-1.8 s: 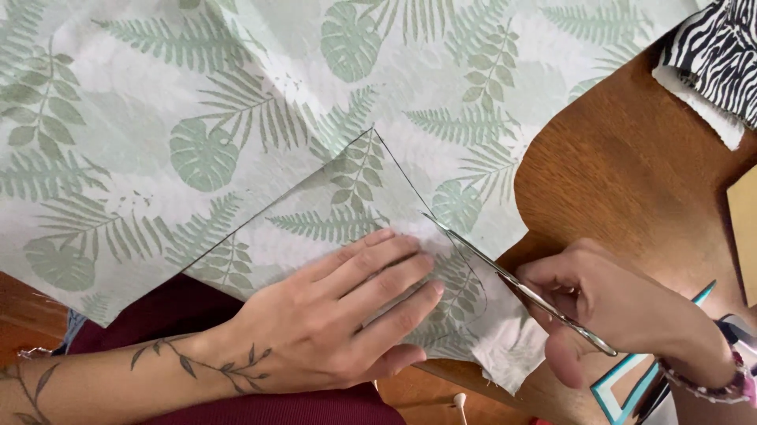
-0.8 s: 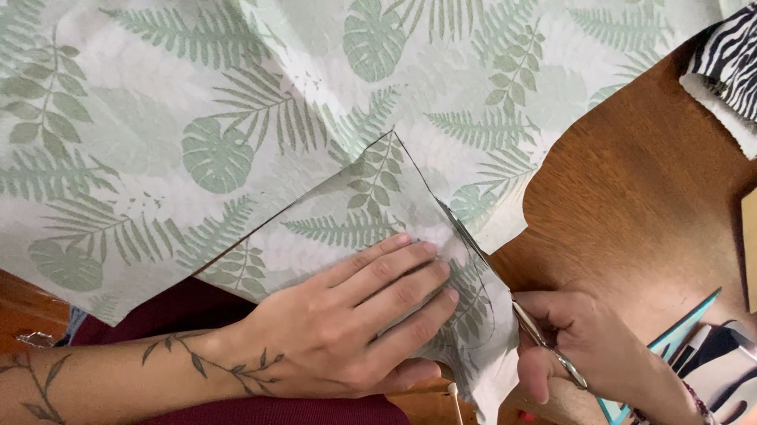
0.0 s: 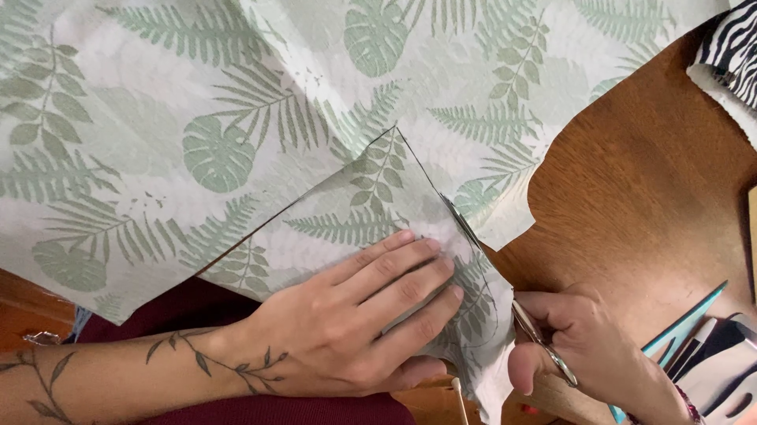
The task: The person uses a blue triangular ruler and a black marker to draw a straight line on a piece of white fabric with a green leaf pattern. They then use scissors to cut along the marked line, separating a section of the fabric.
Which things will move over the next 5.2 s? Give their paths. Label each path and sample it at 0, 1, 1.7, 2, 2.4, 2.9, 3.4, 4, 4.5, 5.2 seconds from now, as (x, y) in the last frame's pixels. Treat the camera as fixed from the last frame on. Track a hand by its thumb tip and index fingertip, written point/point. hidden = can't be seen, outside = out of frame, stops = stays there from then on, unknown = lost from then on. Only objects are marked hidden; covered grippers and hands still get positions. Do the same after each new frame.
metal scissors: (511, 297) (509, 293) (498, 264) (497, 266) (494, 264) (492, 266) (485, 256) (475, 233) (476, 232) (472, 227)
left hand: (456, 373)/(455, 293) (430, 341)/(421, 231) (425, 343)/(421, 233) (423, 340)/(418, 233) (425, 338)/(418, 234) (418, 341)/(415, 234) (417, 343)/(415, 236) (407, 343)/(412, 239) stops
right hand: (510, 369)/(534, 351) (507, 357)/(503, 334) (522, 340)/(501, 319) (514, 343)/(511, 321) (499, 345)/(527, 322) (487, 345)/(525, 327) (502, 340)/(515, 310) (499, 325)/(520, 286) (491, 317)/(530, 286) (487, 317)/(537, 278)

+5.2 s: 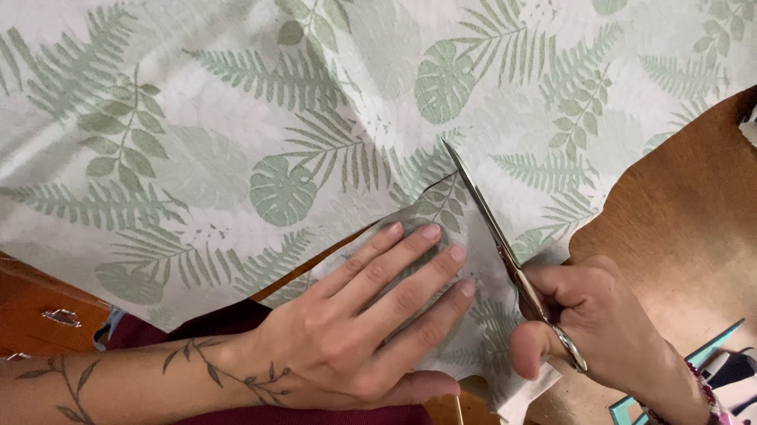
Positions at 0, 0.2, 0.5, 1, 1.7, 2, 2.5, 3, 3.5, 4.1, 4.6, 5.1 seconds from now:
metal scissors: (511, 262) (512, 262) (507, 247) (505, 244) (559, 290) (584, 372) (402, 357) (451, 252) (463, 261) (386, 342) outside outside
small leaf-print fabric piece: (461, 301) (461, 301) (461, 301) (461, 301) (461, 301) (461, 301) (461, 301) (461, 301) (461, 301) (461, 301) (461, 344) (453, 376)
left hand: (465, 399)/(468, 290) (466, 400)/(467, 290) (463, 400)/(467, 289) (462, 401)/(465, 291) (452, 381)/(460, 286) (428, 394)/(462, 314) (423, 165)/(410, 141) (454, 150)/(447, 151) (475, 160)/(464, 168) (393, 183)/(402, 175) (353, 365)/(405, 275) (374, 386)/(394, 368)
right hand: (525, 357)/(571, 318) (524, 355)/(573, 316) (524, 357)/(575, 299) (530, 345)/(566, 293) (575, 370)/(598, 345) outside outside (443, 364)/(330, 370) (433, 325)/(350, 390) outside/(307, 418) outside outside

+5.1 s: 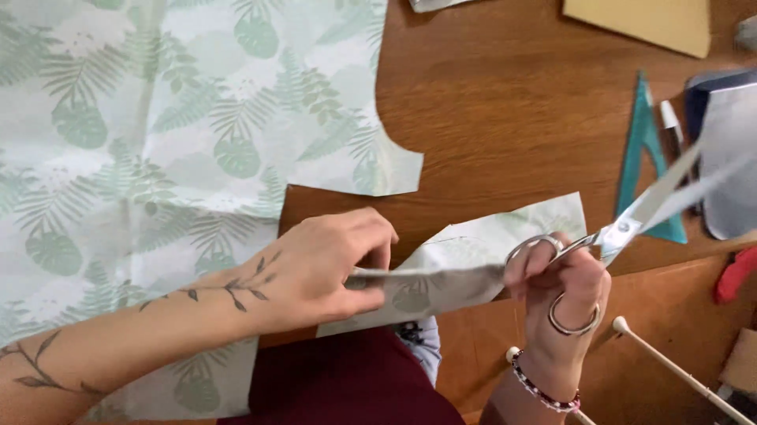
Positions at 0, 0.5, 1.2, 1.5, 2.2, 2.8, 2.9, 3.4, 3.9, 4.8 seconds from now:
metal scissors: (620, 230) (629, 247) (549, 206) (624, 230) (547, 211) (542, 204) (526, 194) (466, 204) (475, 222) (443, 226)
small leaf-print fabric piece: (455, 262) (351, 163) (389, 213) (368, 268) (315, 241) (328, 208) (331, 204) (306, 210) (315, 209) (262, 176)
left hand: (380, 289)/(377, 272) (285, 143)/(271, 96) (390, 274)/(416, 150) (430, 273)/(449, 212) (399, 200)/(374, 185) (261, 256)/(185, 199) (267, 268)/(213, 200) (314, 277)/(325, 228) (334, 273)/(340, 238) (278, 219)/(276, 202)
right hand: (593, 259)/(548, 284) (591, 250)/(542, 241) (458, 212)/(502, 206) (476, 229)/(539, 218) (423, 242)/(469, 228) (433, 239)/(454, 220) (431, 249)/(424, 220) (354, 269)/(383, 239) (355, 267)/(398, 242) (389, 318)/(398, 262)

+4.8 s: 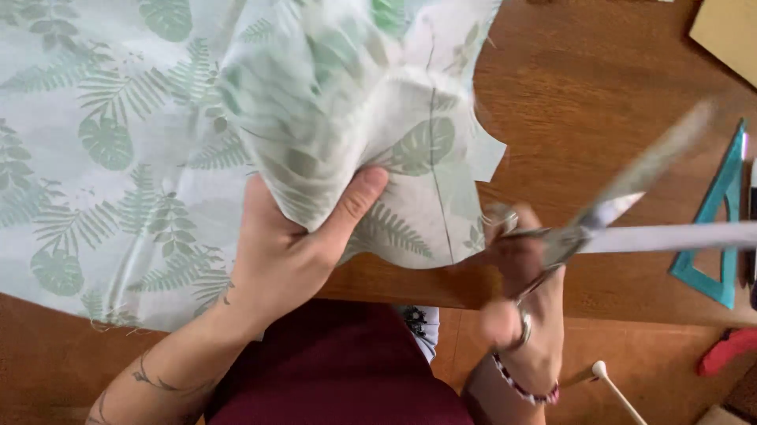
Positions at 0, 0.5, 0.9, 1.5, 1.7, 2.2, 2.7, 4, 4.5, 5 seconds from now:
metal scissors: (570, 240) (479, 309) (474, 310) (472, 310) (472, 312) (466, 308) (465, 306) (461, 290) (458, 291) (455, 299)
small leaf-print fabric piece: (361, 130) (379, 137) (370, 163) (361, 165) (359, 169) (354, 167) (356, 168) (347, 158) (350, 156) (360, 161)
left hand: (380, 182)/(378, 163) (377, 167)/(390, 122) (374, 202)/(384, 195) (359, 203)/(379, 166) (353, 207)/(371, 154) (349, 205)/(365, 171) (352, 200)/(369, 156) (342, 188)/(350, 146) (340, 188)/(347, 149) (365, 193)/(363, 148)
right hand: (495, 327)/(482, 262) (486, 411)/(465, 345) (493, 400)/(468, 354) (481, 403)/(471, 354) (484, 409)/(469, 357) (473, 402)/(470, 356) (466, 405)/(465, 349) (455, 375)/(471, 348) (439, 372)/(469, 354) (445, 384)/(458, 354)

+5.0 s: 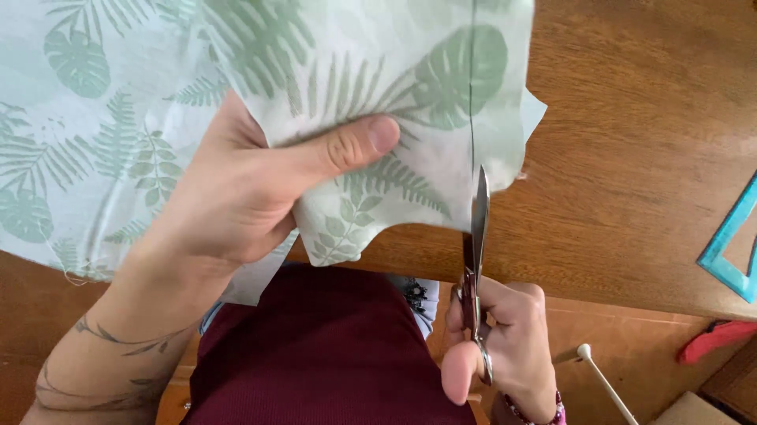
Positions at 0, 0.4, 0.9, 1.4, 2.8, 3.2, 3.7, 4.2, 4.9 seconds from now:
metal scissors: (472, 277) (480, 276) (485, 260) (490, 256) (512, 265) (507, 259) (512, 253) (509, 252) (505, 243)
small leaf-print fabric piece: (384, 100) (414, 123) (418, 123) (425, 116) (455, 163) (445, 154) stops
left hand: (388, 141)/(389, 85) (421, 188)/(425, 142) (426, 184)/(428, 137) (428, 177)/(434, 132) (447, 249)/(466, 207) (439, 242)/(453, 204) (444, 241)/(458, 200) (446, 242)/(456, 203) (439, 237)/(452, 205)
right hand: (459, 370)/(468, 335) (475, 386)/(456, 325) (466, 359)/(465, 323) (460, 344)/(469, 321) (467, 369)/(507, 318) (471, 357)/(499, 320) (466, 349)/(507, 318) (462, 348)/(496, 319) (446, 337)/(487, 311)

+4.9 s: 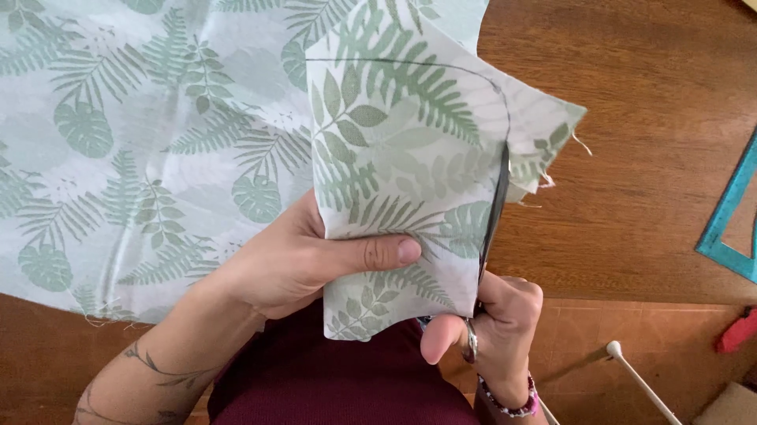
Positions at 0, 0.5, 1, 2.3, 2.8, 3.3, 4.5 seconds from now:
metal scissors: (486, 250) (507, 272) (494, 272) (501, 268) (511, 277) (511, 282) (523, 294)
small leaf-print fabric piece: (412, 175) (435, 219) (425, 219) (414, 215) (422, 216) (409, 215) (417, 240)
left hand: (409, 252)/(423, 220) (422, 287)/(445, 260) (419, 290)/(433, 269) (409, 289)/(426, 248) (412, 288)/(430, 232) (395, 284)/(415, 233) (415, 268)/(428, 238)
right hand: (434, 347)/(478, 318) (467, 382)/(512, 319) (456, 373)/(503, 319) (474, 366)/(493, 342) (484, 369)/(508, 341) (479, 368)/(508, 345) (503, 415)/(484, 345)

